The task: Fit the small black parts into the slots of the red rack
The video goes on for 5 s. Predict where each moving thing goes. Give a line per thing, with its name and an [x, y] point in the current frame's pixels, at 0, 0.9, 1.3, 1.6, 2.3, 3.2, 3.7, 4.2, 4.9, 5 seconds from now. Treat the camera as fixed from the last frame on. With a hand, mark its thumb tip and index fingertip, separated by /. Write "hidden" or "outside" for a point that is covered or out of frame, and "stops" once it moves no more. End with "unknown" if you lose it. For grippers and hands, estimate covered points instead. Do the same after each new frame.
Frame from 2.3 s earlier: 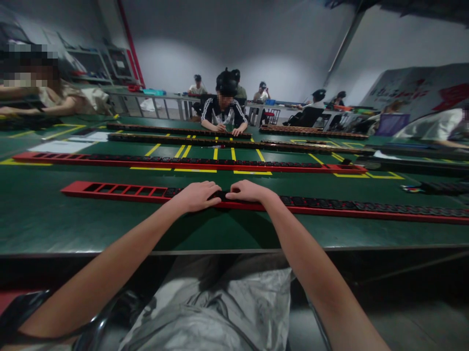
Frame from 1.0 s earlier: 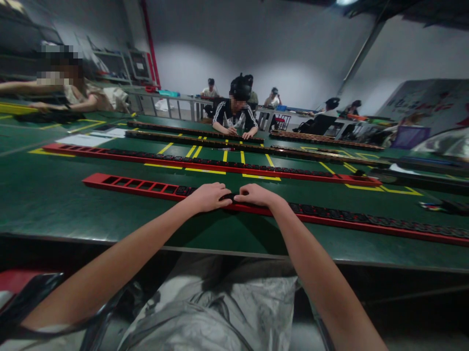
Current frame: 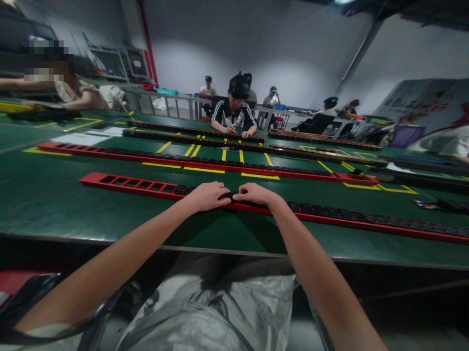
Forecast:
long red slotted rack with black parts: [273, 209] [271, 208] [270, 207] [270, 207] [270, 207] [271, 207] [272, 208] [270, 207] [256, 204] [255, 204]
left hand: [230, 201]/[226, 197] [229, 201]/[226, 197] [229, 201]/[226, 197] [229, 201]/[226, 197] [229, 204]/[226, 197] [231, 201]/[227, 196] [237, 202]/[234, 197] [235, 200]/[232, 196] [217, 195]/[218, 191] [215, 195]/[218, 190]
right hand: [231, 198]/[241, 201] [229, 195]/[242, 199] [227, 196]/[241, 199] [227, 196]/[242, 199] [227, 197]/[241, 199] [228, 192]/[239, 200] [237, 178]/[241, 189] [237, 180]/[242, 189] stops

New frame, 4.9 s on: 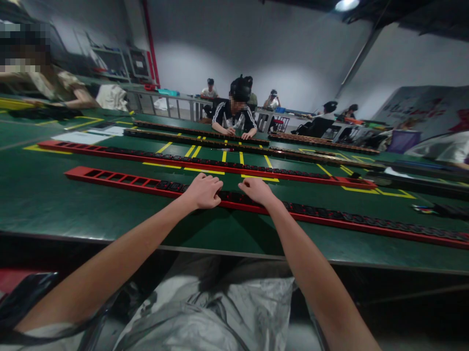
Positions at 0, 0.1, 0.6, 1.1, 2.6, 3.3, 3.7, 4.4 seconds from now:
left hand: [218, 196]/[218, 192] [216, 195]/[219, 191] [222, 198]/[226, 193] stops
right hand: [239, 184]/[244, 190] [238, 185]/[243, 191] [231, 192]/[234, 195] [226, 193]/[231, 196] stops

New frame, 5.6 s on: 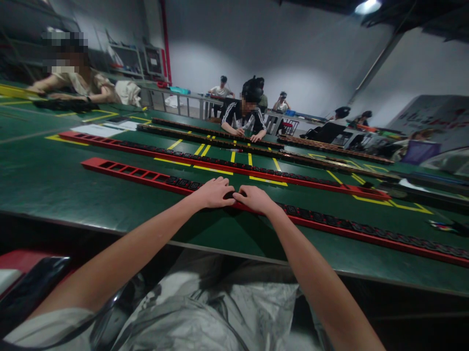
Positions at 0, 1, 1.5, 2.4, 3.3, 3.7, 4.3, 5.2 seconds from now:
left hand: [235, 201]/[232, 194] [235, 198]/[232, 191] [231, 191]/[221, 195] [229, 180]/[231, 178] [230, 191]/[233, 193] stops

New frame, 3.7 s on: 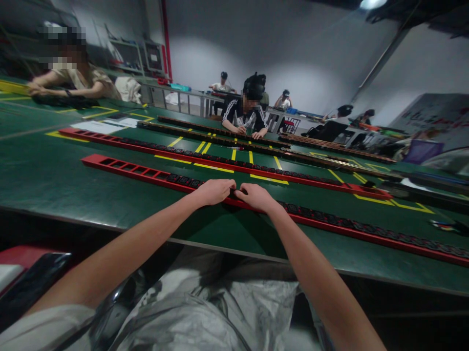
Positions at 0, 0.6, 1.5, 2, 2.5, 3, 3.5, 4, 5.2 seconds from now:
long red slotted rack with black parts: [264, 207] [264, 207] [264, 206] [264, 206] [248, 202] stops
left hand: [229, 189]/[235, 190] [229, 188]/[234, 190] [232, 189]/[235, 190] [234, 205]/[233, 193] [221, 200]/[220, 188] [229, 196]/[230, 191] [229, 198]/[229, 191] [232, 205]/[227, 193] [217, 182]/[228, 183]
right hand: [235, 192]/[241, 196] [235, 193]/[241, 196] [238, 190]/[241, 196] [240, 189]/[242, 196] [244, 187]/[247, 194] [239, 191]/[235, 191] stops

